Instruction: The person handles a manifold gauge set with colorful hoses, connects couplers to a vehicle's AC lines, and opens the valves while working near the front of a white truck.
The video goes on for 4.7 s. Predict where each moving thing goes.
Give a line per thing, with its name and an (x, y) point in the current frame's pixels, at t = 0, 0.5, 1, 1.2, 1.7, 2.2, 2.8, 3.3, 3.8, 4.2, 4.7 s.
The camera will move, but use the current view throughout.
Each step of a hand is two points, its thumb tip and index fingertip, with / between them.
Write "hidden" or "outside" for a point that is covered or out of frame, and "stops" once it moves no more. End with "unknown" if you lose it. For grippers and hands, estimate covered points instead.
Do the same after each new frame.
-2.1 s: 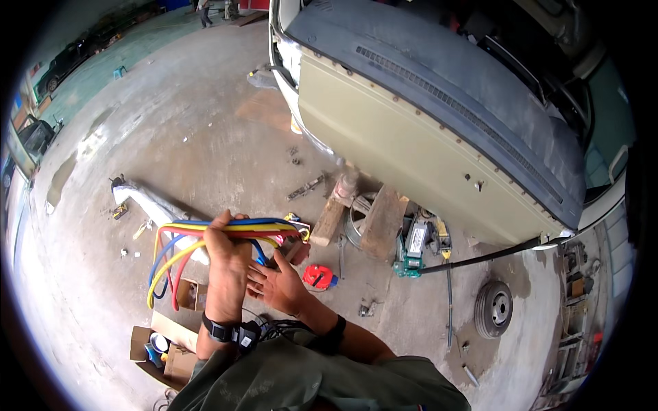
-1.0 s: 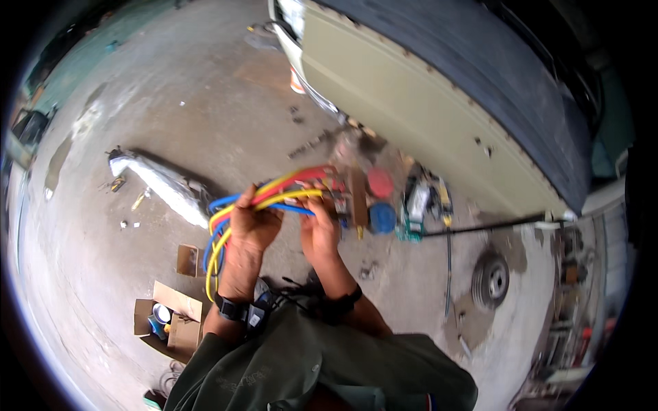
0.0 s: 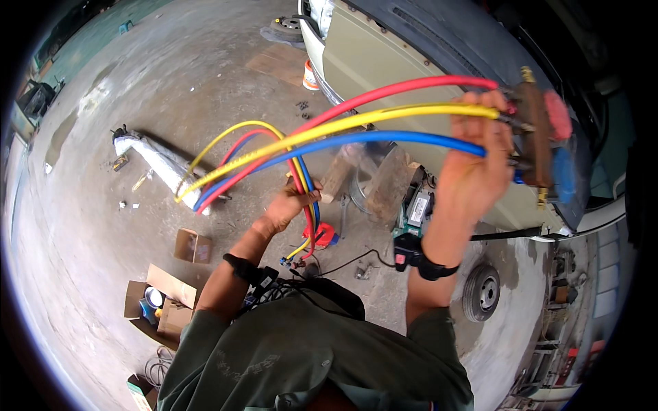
brass manifold with red and blue gauges: (536, 136) hidden hidden hidden outside outside outside outside outside outside outside
red hose with coupler: (224, 187) (149, 224) (172, 72) (193, 53) (250, 76) (233, 40) (239, 33) (253, 32) (255, 33) (254, 39) (244, 61)
blue hose with coupler: (211, 192) (97, 206) (148, 41) (239, 37) (312, 105) (291, 59) (304, 53) (312, 52) (319, 57) (319, 60) (314, 77)
yellow hose: (200, 183) (112, 193) (158, 50) (230, 43) (307, 110) (287, 64) (298, 61) (306, 59) (312, 66) (313, 68) (312, 85)
left hand: (317, 192)/(319, 187) (269, 197)/(270, 196) (219, 201)/(220, 204) (203, 212)/(204, 214) (189, 220)/(190, 219) (183, 199)/(185, 203) (186, 190)/(189, 195) (192, 186)/(194, 191) (196, 188)/(198, 193) (205, 190)/(204, 194) (209, 215)/(207, 216)

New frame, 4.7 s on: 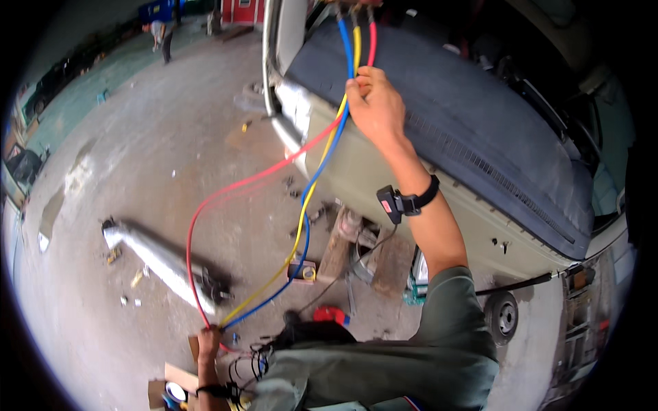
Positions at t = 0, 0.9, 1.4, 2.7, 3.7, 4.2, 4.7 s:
red hose with coupler: (221, 191) (208, 265) (258, 288) (329, 298) (286, 309) (286, 303) (276, 304)
blue hose with coupler: (305, 200) (298, 291) (318, 303) (435, 270) (407, 278) (394, 286) (395, 281)
yellow hose: (304, 211) (293, 287) (313, 299) (359, 291) (374, 281) (381, 290) (393, 290)
left hand: (220, 331)/(217, 332) (248, 319)/(259, 302) (294, 321)/(298, 306) (329, 354)/(326, 350) (380, 374)/(380, 368) (390, 359)/(392, 362) (376, 370)/(386, 363)
right hand: (352, 82)/(363, 74) (257, 344)/(256, 321) (270, 348)/(268, 343) (462, 344)/(456, 351) (421, 364)/(423, 362) (388, 365)/(394, 358) (382, 350)/(381, 351)

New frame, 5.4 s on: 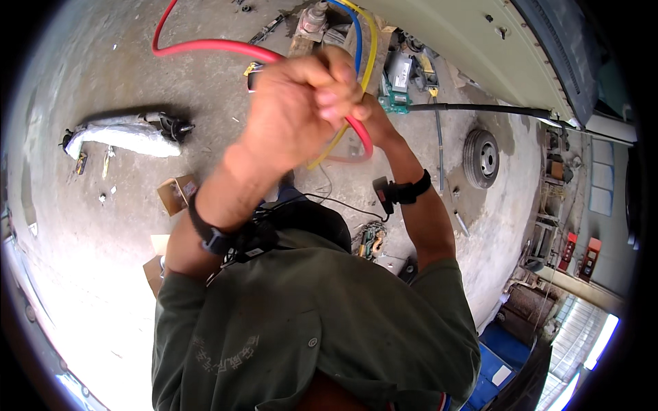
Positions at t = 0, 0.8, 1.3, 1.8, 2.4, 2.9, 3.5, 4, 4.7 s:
red hose with coupler: (206, 44) (95, 13) (131, 37) (67, 60) hidden hidden (24, 162) (122, 52) (207, 6)
blue hose with coupler: (358, 36) (385, 19) (362, 27) (281, 43) (219, 63) (223, 57) (230, 35) (251, 42) (276, 43)
yellow hose: (373, 43) (409, 24) (400, 24) (371, 39) (407, 40) (387, 56) (378, 61) outside outside
left hand: (332, 70)/(334, 74) (187, 14)/(215, 1) (336, 109)/(333, 120) (193, 148)/(192, 157) (93, 218)/(101, 224) (76, 217)/(85, 228) (80, 190)/(90, 208) (222, 80)/(230, 106) (157, 157)/(176, 163)
right hand: (347, 94)/(343, 108) (367, 78)/(357, 93) (343, 128)/(341, 141) (410, 144)/(406, 150) (438, 107)/(441, 112) (401, 114)/(404, 118) (397, 120)/(401, 121) (219, 204)/(204, 168) (164, 118)/(166, 125)

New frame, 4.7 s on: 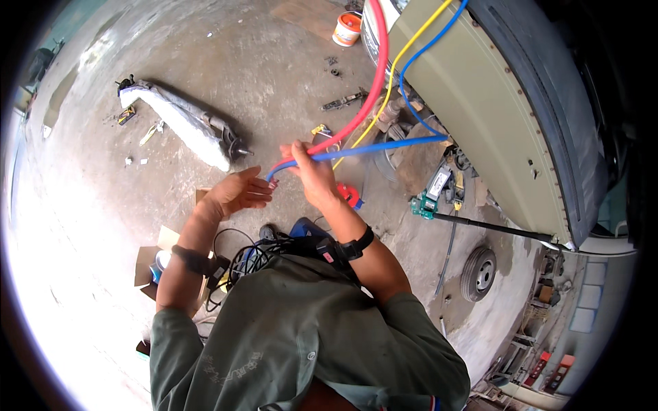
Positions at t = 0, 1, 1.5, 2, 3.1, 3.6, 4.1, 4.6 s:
red hose with coupler: (378, 82) outside (335, 7) (308, 50) (309, 13) (295, 0) (311, 23) (296, 28)
blue hose with coupler: (411, 142) (373, 120) (352, 107) (304, 58) (298, 16) outside (304, 16) (287, 23)
left hand: (261, 167)/(271, 182) (138, 101)/(139, 100) (170, 39)/(171, 42) outside outside outside outside outside
right hand: (297, 142)/(289, 147) (310, 94)/(305, 93) (301, 50)/(298, 53) (278, 14)/(280, 16) outside (301, 2)/(296, 1) (322, 18)/(318, 25) (306, 45)/(301, 53)

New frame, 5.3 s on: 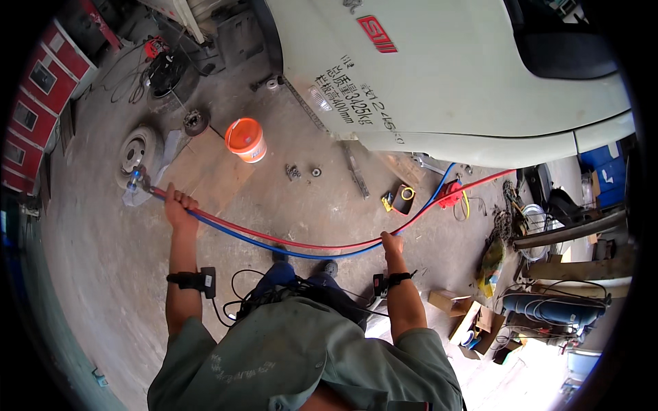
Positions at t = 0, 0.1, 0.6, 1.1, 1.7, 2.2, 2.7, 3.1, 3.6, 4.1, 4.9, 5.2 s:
red hose with coupler: (355, 245) (355, 248) (389, 250) (425, 263) (465, 272) (474, 268) (488, 271) (479, 285) (481, 278) (480, 252) (480, 257) (476, 263)
blue hose with coupler: (344, 255) (344, 258) (396, 241) (423, 256) (463, 264) (468, 263) (481, 262) (475, 272) (469, 271) (467, 239) (462, 248) (464, 254)
left hand: (171, 179)/(176, 198) (185, 179)/(191, 198) (315, 226)/(315, 220) (337, 273)/(347, 268) (399, 245)/(398, 229) (434, 227)/(421, 225) (453, 237)/(441, 224) (458, 240)/(448, 227) (449, 242)/(427, 249) (432, 231)/(421, 249) (435, 241)/(422, 221) (430, 242)/(410, 241)
right hand: (383, 232)/(387, 239) (385, 230)/(389, 237) (291, 219)/(300, 207) (344, 243)/(343, 253) (408, 256)/(404, 262) (423, 247)/(424, 248) (432, 231)/(433, 233) (432, 236)/(432, 240) (424, 249)/(424, 252) (409, 251)/(415, 248) (414, 243)/(415, 239) (405, 247)/(406, 249)

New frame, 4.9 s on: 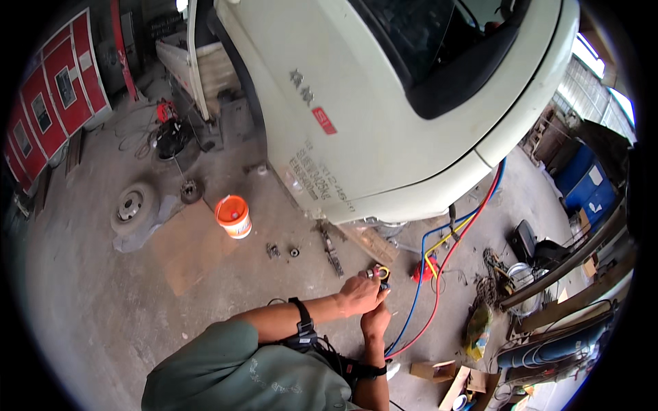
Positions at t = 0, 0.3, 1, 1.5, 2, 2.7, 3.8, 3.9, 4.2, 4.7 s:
red hose with coupler: (437, 303) (435, 311) (440, 307) (433, 292) (438, 284) (412, 288) (362, 270) (343, 257) (311, 250) (227, 175)
blue hose with coupler: (416, 298) (421, 304) (427, 297) (418, 280) (425, 266) (408, 257) (358, 262) (341, 250) (298, 241) (192, 211)
left hand: (386, 291)/(373, 276) (381, 292)/(364, 295) (378, 288)/(366, 302) (322, 255)/(312, 262) (297, 250)/(300, 250) (186, 338)/(189, 341) (144, 291)/(148, 293) (140, 270)/(143, 273) (148, 222)/(151, 226) (189, 221)/(206, 210)
right hand: (369, 297)/(371, 296) (361, 302)/(364, 306) (364, 303)/(367, 308) (380, 300)/(380, 310) (388, 285)/(386, 298) (372, 269)/(372, 279) (311, 236)/(316, 246) (294, 220)/(300, 230) (285, 216)/(293, 223) (214, 171)/(214, 185)

